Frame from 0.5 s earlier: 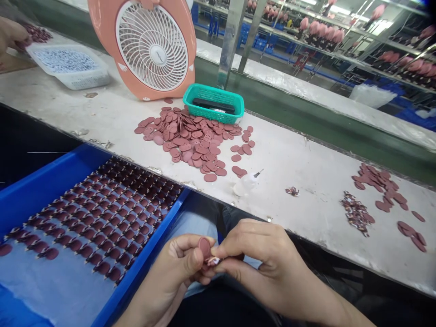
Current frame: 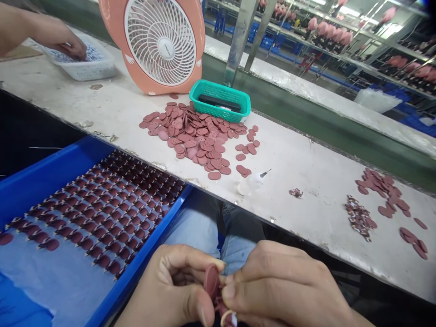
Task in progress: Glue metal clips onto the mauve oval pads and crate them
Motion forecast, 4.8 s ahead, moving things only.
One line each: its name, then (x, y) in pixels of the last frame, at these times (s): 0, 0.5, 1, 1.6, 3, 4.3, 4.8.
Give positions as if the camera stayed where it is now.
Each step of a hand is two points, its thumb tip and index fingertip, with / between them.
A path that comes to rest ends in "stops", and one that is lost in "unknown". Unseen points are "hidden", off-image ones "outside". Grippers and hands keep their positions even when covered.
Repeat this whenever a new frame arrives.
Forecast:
mauve oval pad: (211, 282) (205, 249) (200, 242) (190, 249) hidden (46, 255) (49, 253)
small metal clip: (225, 314) (214, 262) (209, 252) (195, 238) hidden (36, 255) (38, 247)
left hand: (224, 304)/(217, 275) (210, 249)/(214, 247) (206, 240)/(210, 248) (186, 232)/(199, 234) (110, 227)/(111, 229) (55, 252)/(46, 257) (209, 201)/(212, 178)
right hand: (237, 324)/(216, 308) (214, 262)/(213, 264) (211, 251)/(207, 252) (215, 239)/(208, 225) (159, 261)/(150, 256) (199, 245)/(191, 245) (243, 196)/(263, 177)

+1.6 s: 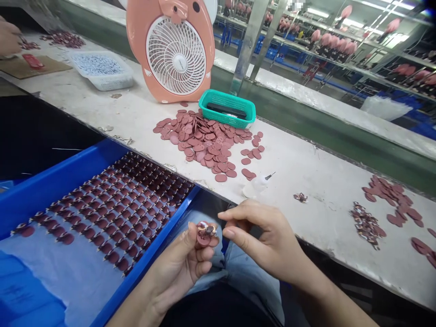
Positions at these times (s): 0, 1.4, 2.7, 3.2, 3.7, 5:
translucent glue bottle: (256, 186) (256, 186) (256, 186) (256, 189) (252, 202) (275, 268)
mauve oval pad: (203, 238) hidden (64, 247) (74, 241) stops
small metal clip: (207, 229) hidden (56, 245) (66, 235) stops
mauve oval pad: (221, 178) (221, 178) (221, 178) (221, 178) (222, 213) (200, 234)
left hand: (198, 225)/(208, 229) (127, 220)/(126, 224) (72, 245)/(63, 249) (216, 201)/(219, 180) (222, 210)/(219, 208) (195, 231)/(206, 220)
right hand: (225, 232)/(218, 219) (172, 252)/(165, 246) (207, 241)/(200, 240) (249, 197)/(268, 180) (234, 205)/(240, 201) (278, 277)/(259, 247)

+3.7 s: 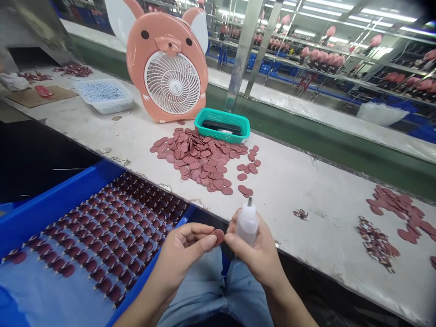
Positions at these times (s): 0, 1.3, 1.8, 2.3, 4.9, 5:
translucent glue bottle: (247, 226) (270, 312) (272, 312) (273, 312) (266, 204) (266, 204)
mauve oval pad: (217, 237) (190, 267) (191, 269) (190, 269) (192, 240) (195, 242)
small metal clip: (300, 214) (300, 214) (300, 214) (300, 214) (295, 229) (292, 243)
left hand: (216, 236)/(214, 232) (182, 269)/(198, 250) (188, 271)/(198, 252) (187, 270)/(197, 250) (192, 235)/(193, 226) (194, 235)/(195, 226)
right hand: (228, 231)/(235, 224) (273, 326)/(255, 281) unknown

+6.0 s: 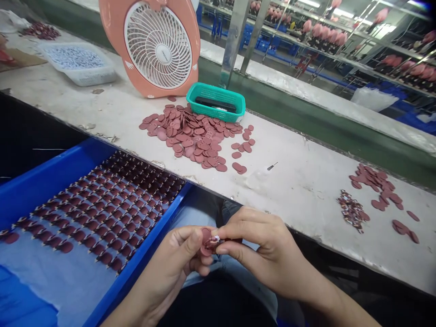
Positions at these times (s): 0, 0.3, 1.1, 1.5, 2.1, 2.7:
mauve oval pad: (206, 242) (206, 239) (201, 238) (199, 236) (196, 237) (188, 240)
small metal clip: (213, 240) (210, 243) (202, 248) (200, 247) (195, 248) (189, 235)
left hand: (205, 229)/(211, 248) (207, 230)/(212, 247) (204, 231)/(213, 241) (202, 232)/(210, 241) (198, 231)/(204, 247) (184, 223)/(193, 239)
right hand: (217, 249)/(210, 241) (215, 249)/(208, 243) (208, 250)/(202, 251) (206, 249)/(200, 253) (202, 251)/(193, 249) (196, 244)/(188, 231)

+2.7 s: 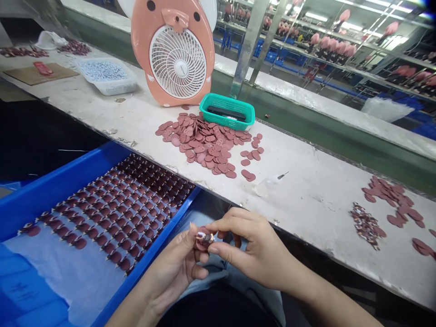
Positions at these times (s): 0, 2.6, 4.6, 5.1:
translucent glue bottle: (268, 186) (268, 186) hidden (274, 253)
mauve oval pad: (202, 242) (76, 253) (116, 227) (116, 227)
small metal clip: (206, 236) (68, 255) (111, 224) (111, 224)
mauve oval pad: (231, 174) (231, 174) (204, 230) (207, 232)
small metal clip: hidden (292, 160) (294, 183) (294, 183)
left hand: (199, 225)/(206, 242) (90, 239)/(85, 243) (208, 227)/(209, 214) (212, 229)/(210, 217)
right hand: (210, 247)/(203, 233) (292, 163)/(294, 165) unknown

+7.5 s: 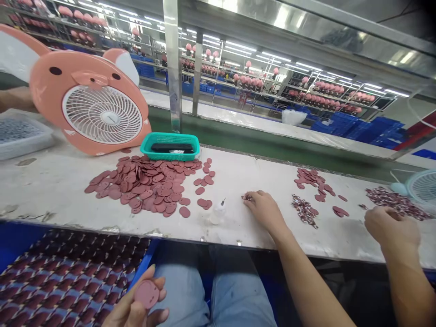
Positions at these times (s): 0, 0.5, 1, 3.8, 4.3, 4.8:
small metal clip: (247, 197) (234, 222) (179, 296) hidden hidden hidden
right hand: (246, 198)/(246, 195) (237, 220)/(229, 222) (182, 309)/(171, 296) (237, 131)/(237, 128) (382, 189)/(356, 191) (239, 184)/(240, 184)

